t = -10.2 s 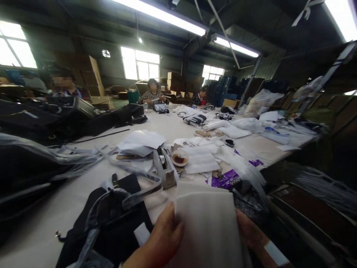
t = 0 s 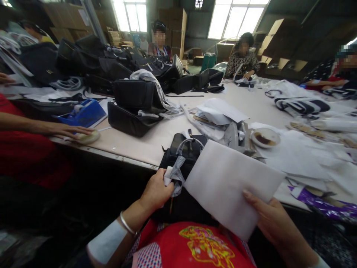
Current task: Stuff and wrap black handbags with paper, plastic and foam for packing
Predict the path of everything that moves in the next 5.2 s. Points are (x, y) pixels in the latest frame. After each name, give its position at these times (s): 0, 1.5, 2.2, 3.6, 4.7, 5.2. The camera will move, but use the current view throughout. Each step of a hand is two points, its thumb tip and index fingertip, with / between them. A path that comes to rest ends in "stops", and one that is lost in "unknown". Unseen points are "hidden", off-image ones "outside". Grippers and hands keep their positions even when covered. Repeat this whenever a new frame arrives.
white foam sheet: (233, 188) (194, 192) (198, 185) (195, 185) (187, 192) (187, 190)
black handbag: (183, 177) (183, 177) (184, 173) (183, 170) (182, 173) (181, 175)
coiled wrapped strap: (175, 176) (173, 186) (171, 182) (168, 178) (166, 180) (166, 183)
left hand: (172, 183)/(171, 175) (175, 184)/(173, 181) (173, 178)/(170, 178) (169, 174)/(168, 176) (156, 176)/(158, 175) (154, 184)/(155, 185)
right hand: (245, 190)/(241, 184) (204, 199)/(213, 178) (178, 216)/(178, 219) (167, 206)/(168, 208) (211, 195)/(210, 188) (205, 192)/(203, 194)

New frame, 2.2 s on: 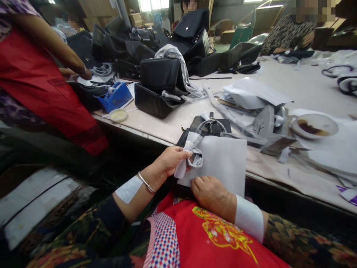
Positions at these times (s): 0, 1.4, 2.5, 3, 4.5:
white foam sheet: (219, 165) (216, 165) (207, 170) (206, 169) (207, 165)
coiled wrapped strap: (193, 157) (190, 153) (187, 156) (186, 160) (187, 155)
left hand: (195, 154)/(192, 153) (191, 150)/(189, 151) (177, 152)/(179, 151) (175, 159)/(175, 160) (178, 154)/(178, 148)
right hand: (196, 188)/(197, 191) (186, 179)/(188, 181) (233, 175)/(232, 170) (226, 172)/(223, 174) (222, 183)/(222, 186)

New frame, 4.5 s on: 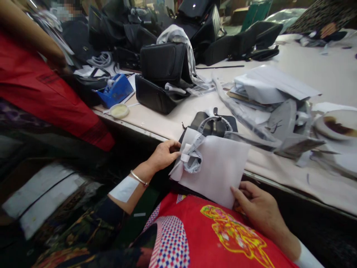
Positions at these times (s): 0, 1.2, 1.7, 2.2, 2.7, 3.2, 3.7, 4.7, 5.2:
white foam sheet: (214, 168) (220, 170) (219, 166) (218, 167) (215, 167) (226, 171) (227, 183) stops
black handbag: (208, 150) (223, 156) (219, 153) (220, 157) (216, 158) (220, 158) stops
small white foam roll: hidden (271, 202) (292, 247) (289, 248) (275, 251) (254, 192) (251, 195) stops
long black strap in plastic sleeve: (237, 115) (237, 115) (237, 115) (237, 115) (237, 115) (237, 115) (247, 110) outside hidden
left hand: (182, 155)/(182, 149) (225, 168)/(237, 164) (238, 168)/(247, 158) (227, 206)/(239, 198) (227, 197)/(235, 188) (235, 180)/(240, 174) (241, 141)/(246, 128) (244, 118)/(242, 121) outside/(333, 114)
right hand: (230, 189)/(229, 191) (244, 194)/(247, 182) (262, 246)/(252, 221) (253, 235)/(249, 215) (245, 231)/(239, 227) (246, 174)/(246, 168) (271, 125)/(261, 126) unknown

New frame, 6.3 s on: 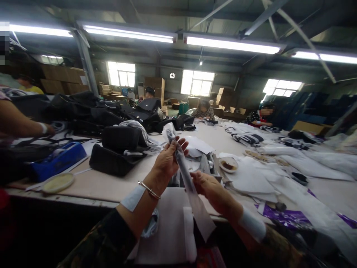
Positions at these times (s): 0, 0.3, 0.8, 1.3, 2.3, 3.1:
long black strap in plastic sleeve: (182, 165) (185, 167) (183, 174) (184, 163) (183, 165) (187, 177)
left hand: (177, 141)/(178, 139) (183, 147)/(184, 147) (179, 146)/(182, 150) (188, 158)/(190, 166) (187, 158)/(187, 166) (192, 156)/(190, 164)
right hand: (196, 171)/(189, 176) (192, 181)/(191, 195) (190, 188)/(190, 203) (191, 180)/(190, 193) (189, 191)/(193, 203) (193, 183)/(190, 194)

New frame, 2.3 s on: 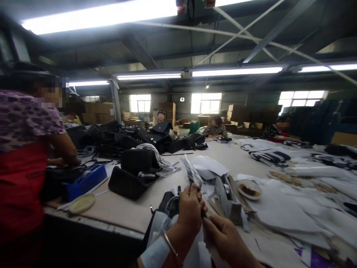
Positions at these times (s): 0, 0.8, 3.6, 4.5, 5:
long black strap in plastic sleeve: (195, 188) (203, 203) (223, 188) (164, 143) (135, 121)
left hand: (197, 181)/(198, 190) (202, 179)/(202, 187) (185, 181)/(184, 177) unknown
right hand: (202, 218)/(207, 235) (205, 209)/(203, 223) unknown

